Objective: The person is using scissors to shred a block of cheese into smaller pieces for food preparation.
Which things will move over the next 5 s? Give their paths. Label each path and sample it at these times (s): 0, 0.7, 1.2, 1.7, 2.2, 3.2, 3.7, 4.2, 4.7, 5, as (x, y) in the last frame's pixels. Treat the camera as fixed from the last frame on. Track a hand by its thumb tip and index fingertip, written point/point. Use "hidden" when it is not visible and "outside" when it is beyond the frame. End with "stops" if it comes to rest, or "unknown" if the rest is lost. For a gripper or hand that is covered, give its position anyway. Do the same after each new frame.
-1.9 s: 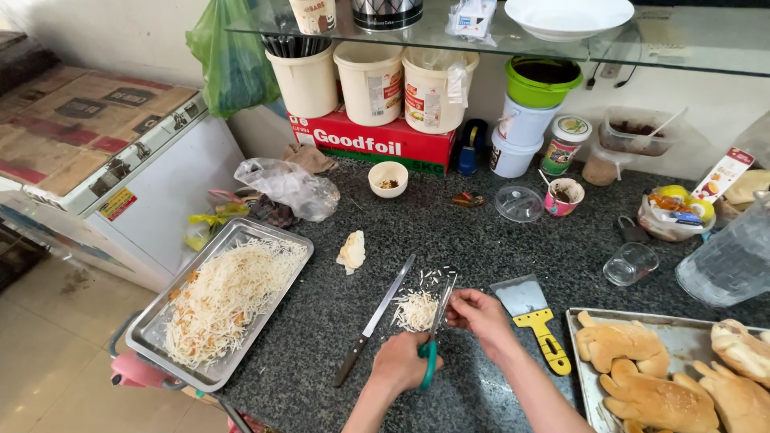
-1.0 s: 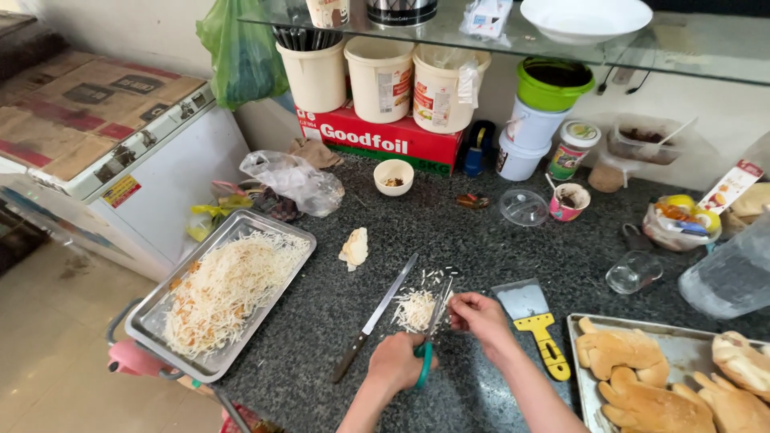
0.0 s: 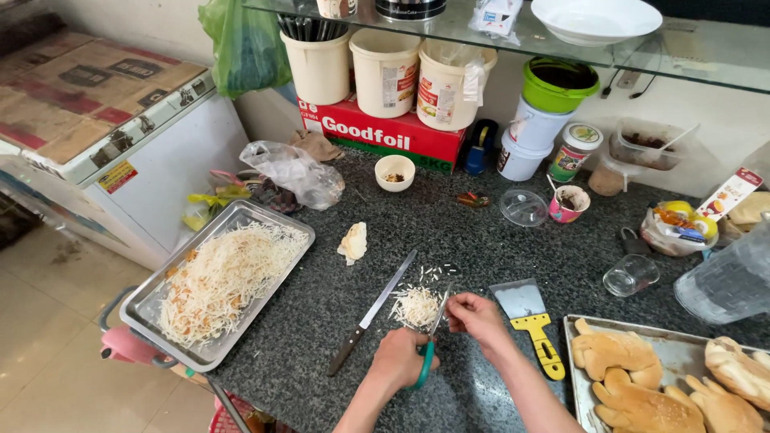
left hand: (432, 365)/(430, 351) (434, 363)/(430, 360) (432, 365)/(430, 355) (429, 359)/(423, 358) (431, 364)/(430, 360) (432, 366)/(430, 363) (431, 365)/(428, 361) (430, 373)/(427, 371) (426, 367)/(416, 369) (428, 370)/(422, 362)

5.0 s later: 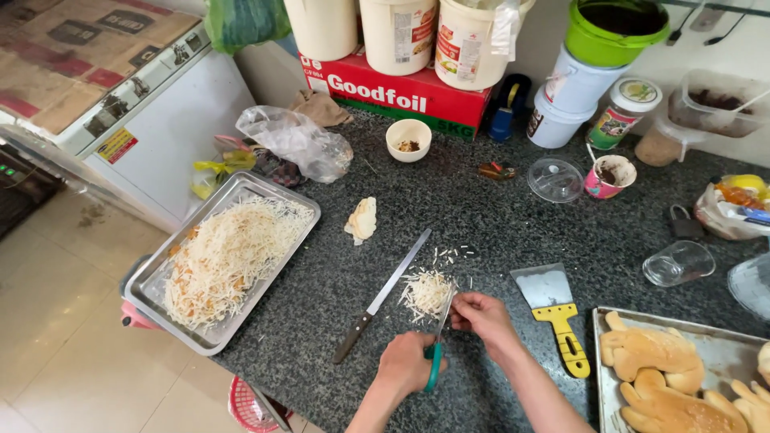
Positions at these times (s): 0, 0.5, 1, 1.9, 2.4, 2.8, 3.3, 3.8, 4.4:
green-handled scissors: (439, 333) (433, 337) (446, 337) (431, 339) (422, 327) (426, 326) (293, 295) (300, 282) (326, 273)
left hand: (440, 366)/(435, 355) (436, 368)/(425, 368) (448, 372)/(437, 366) (434, 366)/(430, 367) (427, 354)/(423, 344) (428, 356)/(428, 338) (298, 313)/(304, 297) (304, 298)/(309, 285) (328, 285)/(334, 279)
right hand: (456, 304)/(450, 303) (459, 306)/(452, 302) (466, 307)/(459, 302) (449, 307)/(442, 312) (461, 293)/(456, 291) (479, 299)/(476, 290) (402, 267)/(398, 263) (367, 241)/(380, 234) (357, 232)/(381, 212)

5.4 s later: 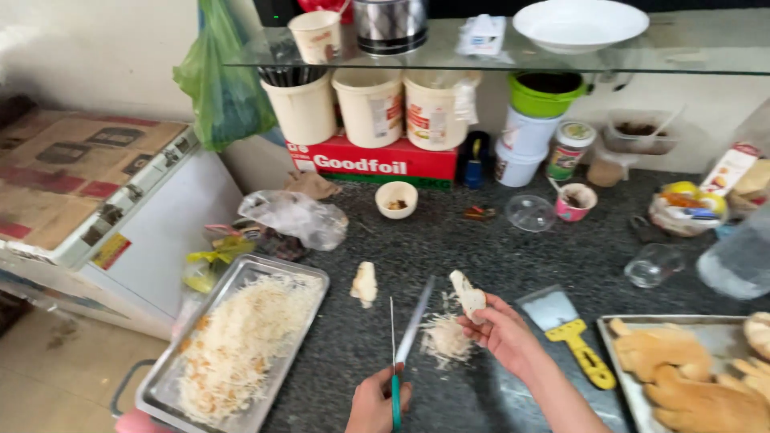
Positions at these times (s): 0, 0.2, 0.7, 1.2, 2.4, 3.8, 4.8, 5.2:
green-handled scissors: (395, 366) (432, 372) (444, 374) (434, 370) stops
long pale cheese slice: (468, 297) (493, 321) (505, 333) (480, 349) (469, 357) (467, 359) (470, 357) (472, 351)
left hand: (406, 390)/(403, 377) (445, 400)/(436, 380) (458, 405)/(444, 385) (439, 402)/(429, 382) (441, 406)/(436, 393) (440, 411)/(437, 394) (443, 408)/(440, 398) (440, 406)/(438, 406)
right hand: (480, 314)/(475, 296) (507, 325)/(499, 316) (506, 336)/(499, 323) (465, 339)/(460, 336) (451, 353)/(447, 351) (449, 351)/(446, 352) (453, 348)/(450, 350) (457, 340)/(453, 341)

